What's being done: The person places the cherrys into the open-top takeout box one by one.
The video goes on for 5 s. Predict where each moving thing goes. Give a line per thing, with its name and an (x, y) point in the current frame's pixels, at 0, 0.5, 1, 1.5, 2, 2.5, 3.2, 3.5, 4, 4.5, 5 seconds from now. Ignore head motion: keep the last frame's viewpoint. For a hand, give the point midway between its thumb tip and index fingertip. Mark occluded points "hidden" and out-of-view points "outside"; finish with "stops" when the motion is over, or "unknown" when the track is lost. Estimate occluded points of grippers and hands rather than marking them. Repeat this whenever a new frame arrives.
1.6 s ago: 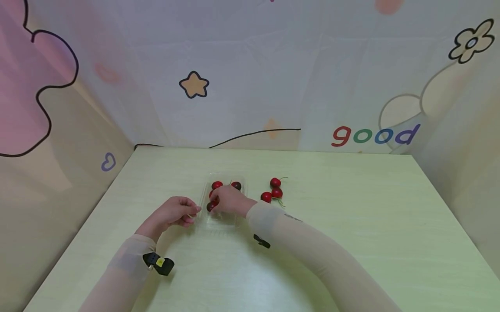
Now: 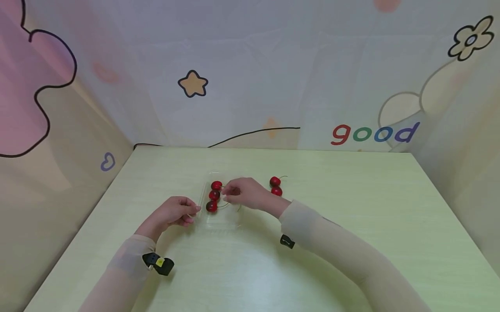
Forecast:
red cherry: (266, 196) (266, 196) (266, 196) (266, 196) (266, 196) (266, 196) (265, 197) (266, 197) (265, 196) (263, 193) (259, 187)
right hand: (228, 195) (244, 194) (259, 191) (264, 194) (268, 194) (269, 192) (268, 194) (267, 195) (266, 195) (265, 192) (261, 187)

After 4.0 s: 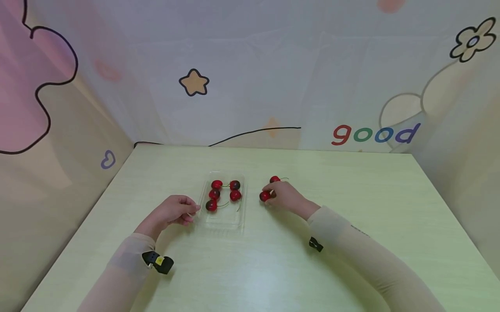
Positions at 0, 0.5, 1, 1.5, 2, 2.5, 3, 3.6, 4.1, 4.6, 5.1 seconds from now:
red cherry: (265, 196) (263, 193) (260, 187) (250, 180) (235, 180) (225, 183) (223, 188) (224, 195) (227, 199) (227, 202) (228, 204)
right hand: (266, 195) (265, 191) (261, 187) (252, 181) (238, 180) (228, 183) (225, 187) (227, 193) (229, 197) (233, 202) (232, 202)

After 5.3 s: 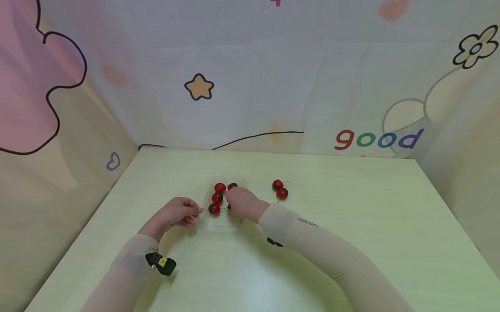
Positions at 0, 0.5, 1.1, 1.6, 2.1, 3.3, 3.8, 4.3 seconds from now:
right hand: (237, 204) (236, 204) (235, 205) (231, 199) (236, 186) (277, 188) (283, 192) (282, 192)

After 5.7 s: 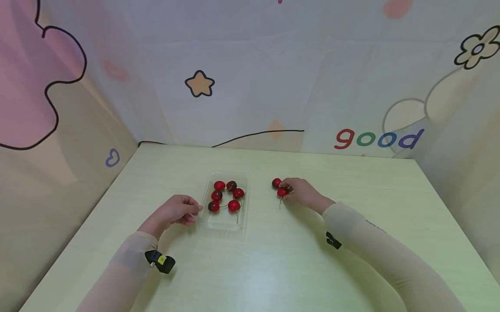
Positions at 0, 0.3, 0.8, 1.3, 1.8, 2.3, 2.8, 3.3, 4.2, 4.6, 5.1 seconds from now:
red cherry: (283, 192) (282, 191) (280, 189) (270, 184) (261, 182) (247, 185) (233, 188) (223, 197) (214, 208) (213, 212) (211, 215)
right hand: (282, 190) (282, 189) (280, 187) (271, 183) (263, 182) (249, 184) (236, 188) (227, 194) (220, 204) (218, 207) (216, 210)

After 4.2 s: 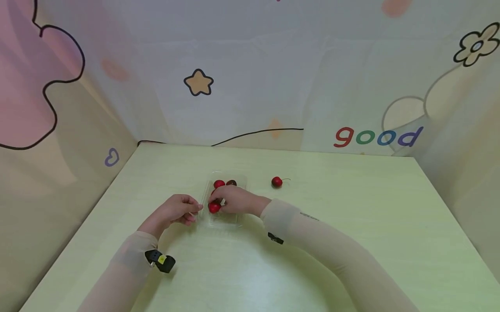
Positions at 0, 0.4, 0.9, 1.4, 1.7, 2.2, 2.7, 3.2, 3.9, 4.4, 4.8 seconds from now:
right hand: (220, 203) (218, 206) (216, 209) (215, 212) (215, 212) (216, 212) (216, 209) (221, 204) (240, 195) (253, 193) (262, 192)

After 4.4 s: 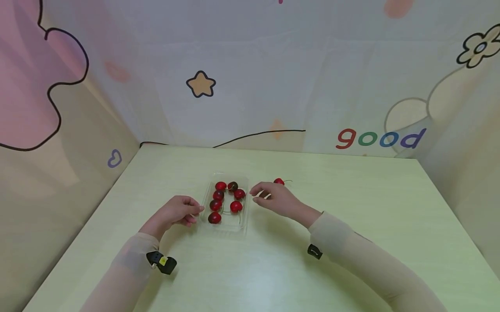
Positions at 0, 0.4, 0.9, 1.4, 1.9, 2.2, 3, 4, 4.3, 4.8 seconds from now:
red cherry: (279, 182) (279, 182) (279, 182) (279, 182) (279, 182) (279, 182) (279, 183) (277, 181) (271, 181) (254, 187)
right hand: (255, 195) (264, 193) (274, 187) (279, 185) (279, 181) (280, 181) (278, 181) (276, 180) (270, 180) (255, 186)

